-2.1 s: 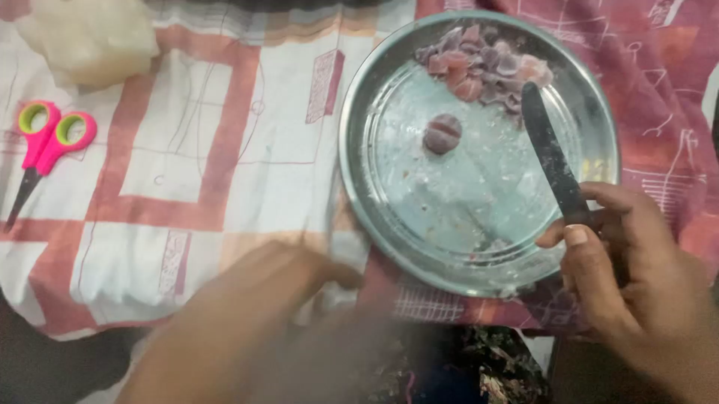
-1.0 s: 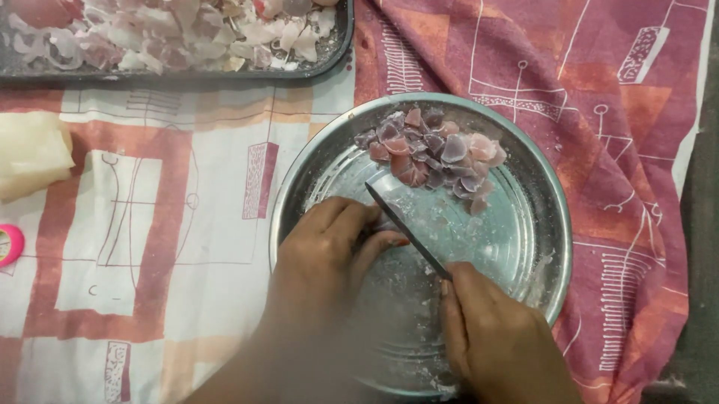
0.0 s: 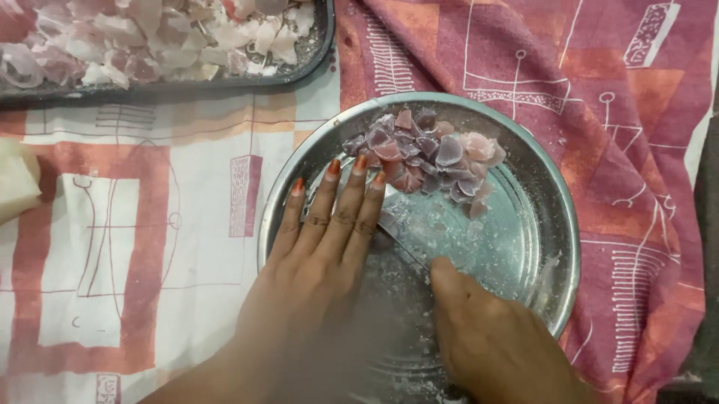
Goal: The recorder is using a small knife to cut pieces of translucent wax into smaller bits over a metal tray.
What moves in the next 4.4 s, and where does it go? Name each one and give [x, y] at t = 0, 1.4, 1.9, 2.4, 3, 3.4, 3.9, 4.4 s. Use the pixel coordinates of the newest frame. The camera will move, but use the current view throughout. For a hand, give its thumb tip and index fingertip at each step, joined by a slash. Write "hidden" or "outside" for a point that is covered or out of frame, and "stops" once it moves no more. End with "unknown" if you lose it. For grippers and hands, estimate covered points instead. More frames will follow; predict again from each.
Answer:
small knife: [413, 255] [438, 222] [425, 232] [396, 219] [420, 211] [408, 227] [395, 230] [415, 221]
purple wax shell: hidden [367, 225] [360, 217] [364, 212] [360, 225] [342, 208] [358, 208] [349, 209]
left hand: [373, 270]/[372, 178] [390, 237]/[368, 178] [372, 230]/[360, 216] [373, 219]/[359, 206] [385, 240]/[355, 189] [371, 236]/[358, 221] [376, 230]/[355, 218] [342, 237]/[339, 186]
right hand: [453, 310]/[441, 268] [467, 273]/[451, 207] [449, 279]/[436, 222] [442, 286]/[420, 232] [459, 266]/[434, 207] [453, 298]/[434, 239] [446, 296]/[411, 240] [455, 277]/[428, 218]

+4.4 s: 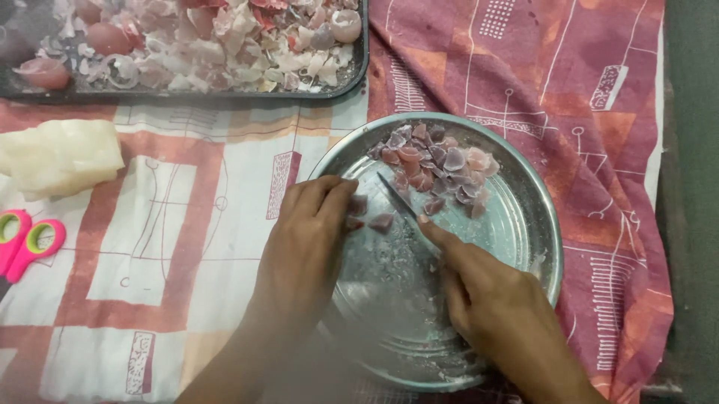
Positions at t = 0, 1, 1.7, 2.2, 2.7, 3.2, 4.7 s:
small knife: [413, 220] [365, 209] [473, 222] [446, 235] [413, 235] [481, 217] [414, 219]
purple wax shell: [356, 205] [355, 197] [368, 183] [394, 209] [387, 209] hidden hidden
left hand: [348, 226]/[350, 180] [335, 218]/[343, 204] [353, 198]/[362, 174] [388, 216]/[379, 208] [389, 222]/[384, 213] [375, 211]/[377, 185] [332, 234]/[329, 206]
right hand: [444, 274]/[425, 217] [412, 286]/[382, 218] [493, 279]/[491, 222] [474, 297]/[463, 243] [458, 296]/[432, 243] [501, 273]/[501, 219] [461, 261]/[425, 214]

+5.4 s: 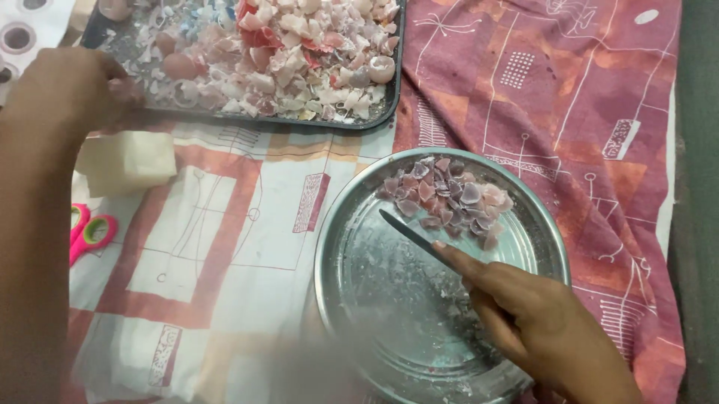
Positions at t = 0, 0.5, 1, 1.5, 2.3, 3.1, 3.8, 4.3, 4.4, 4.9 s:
small knife: [427, 246] [480, 235] [461, 246] [448, 262] [447, 266] [452, 257] [426, 263] stops
pink wax shell: [126, 92] [362, 234] [417, 247] [419, 245] [420, 252] [415, 262] [397, 253] [396, 257] [399, 256] [412, 251]
left hand: [132, 96]/[117, 85] [365, 253]/[370, 238] [387, 236]/[367, 232] [417, 261]/[396, 238] [430, 306]/[410, 217] [417, 284]/[406, 213] [403, 268]/[386, 248] [423, 279]/[379, 198] [428, 297]/[402, 217] [424, 295]/[394, 218]
right hand: [477, 305]/[447, 247] [515, 300]/[504, 239] [497, 308]/[482, 248] [473, 305]/[472, 266] [468, 303]/[473, 285] [485, 280]/[471, 254] [458, 321]/[444, 263] [469, 329]/[438, 269] [469, 324]/[440, 267] [477, 323]/[438, 263]

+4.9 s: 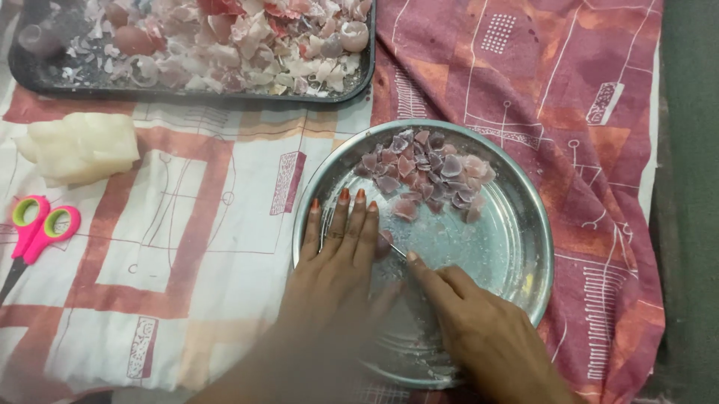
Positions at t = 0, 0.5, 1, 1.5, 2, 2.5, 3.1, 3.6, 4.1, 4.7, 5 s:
small knife: [400, 254] [404, 242] [383, 248] [388, 256] [393, 243] [396, 250] [388, 251] [387, 240] [392, 231] [402, 244] [397, 249]
pink wax shell: [384, 241] [366, 246] [355, 235] [370, 230] [369, 232] [355, 241] hidden hidden hidden [374, 234] [374, 233]
left hand: [398, 283]/[366, 210] [366, 262]/[357, 248] [359, 252]/[342, 224] [357, 276]/[353, 198] [363, 265]/[351, 194] [361, 250]/[348, 237] [381, 271]/[367, 212] [379, 264]/[365, 204] [372, 246]/[364, 204] [379, 243]/[370, 227] [383, 250]/[367, 225]
right hand: [451, 307]/[411, 252] [439, 283]/[417, 242] [424, 304]/[401, 252] [432, 300]/[405, 253] [432, 292]/[409, 243] [429, 304]/[408, 239] [429, 316]/[405, 258] [426, 306]/[403, 247] [433, 288]/[408, 239] [442, 323]/[423, 245] [436, 327]/[417, 250]

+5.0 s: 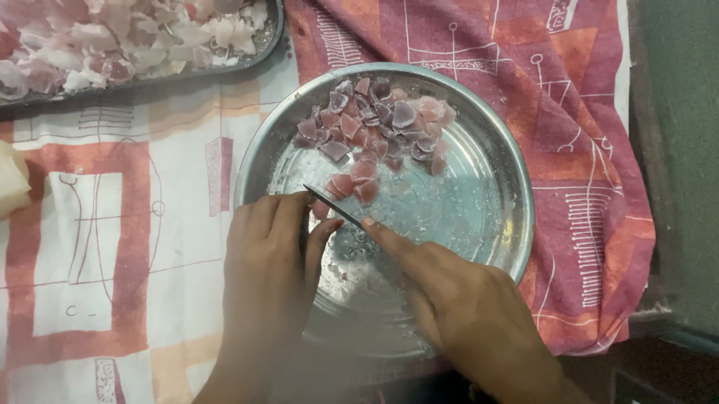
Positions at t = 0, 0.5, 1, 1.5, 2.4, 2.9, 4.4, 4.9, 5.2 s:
small knife: [351, 218] [352, 216] [362, 218] [357, 218] [353, 190] [343, 181] [334, 215] [375, 216] [367, 226]
pink wax shell: [321, 208] [322, 208] [328, 209] [326, 212] [295, 200] hidden hidden hidden hidden
round pink wax shell: hidden hidden hidden hidden hidden hidden [6, 76] [302, 218] [312, 219]
left hand: [336, 223]/[311, 200] [326, 220]/[312, 200] [326, 220]/[315, 208] [329, 220]/[317, 214] [287, 208]/[271, 168] [263, 214]/[249, 171] [84, 112]/[65, 94] [316, 236]/[301, 220] [314, 230]/[296, 190]
right hand: [412, 288]/[372, 213] [412, 288]/[377, 217] [418, 285]/[385, 221] [414, 289]/[379, 221] [411, 251]/[375, 191] [399, 223]/[358, 175] [396, 255]/[352, 203] [430, 268]/[398, 212] [426, 275]/[389, 220]

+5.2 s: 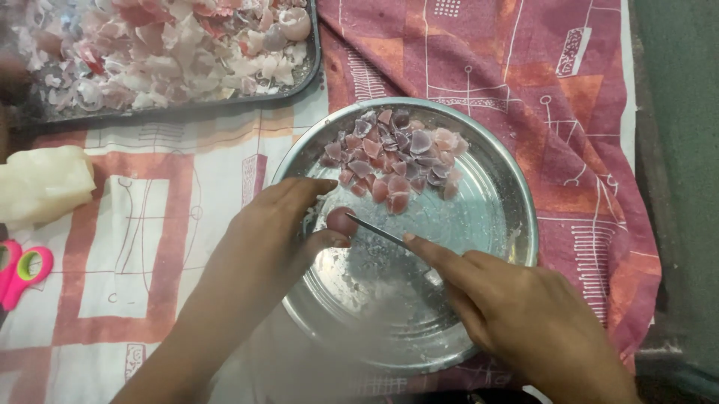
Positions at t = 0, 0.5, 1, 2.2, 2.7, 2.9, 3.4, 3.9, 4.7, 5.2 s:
small knife: [392, 238] [381, 231] [579, 202] [363, 238] [409, 244] [399, 232] [387, 222] [520, 179] [362, 230] [401, 269]
left hand: [342, 232]/[331, 194] [347, 237]/[350, 222] [351, 240]/[352, 216] [340, 242]/[342, 213] [343, 242]/[343, 190] [348, 238]/[345, 206] [349, 232]/[359, 204] [340, 237]/[353, 212] [326, 233]/[350, 201] [313, 237]/[351, 194]
right hand: [445, 293]/[415, 234] [482, 285]/[427, 227] [414, 246]/[430, 245] [430, 280]/[375, 232] [472, 301]/[431, 249] [470, 286]/[425, 227] [477, 256]/[410, 204] [400, 266]/[404, 240] [417, 286]/[373, 227] [465, 323]/[425, 271]

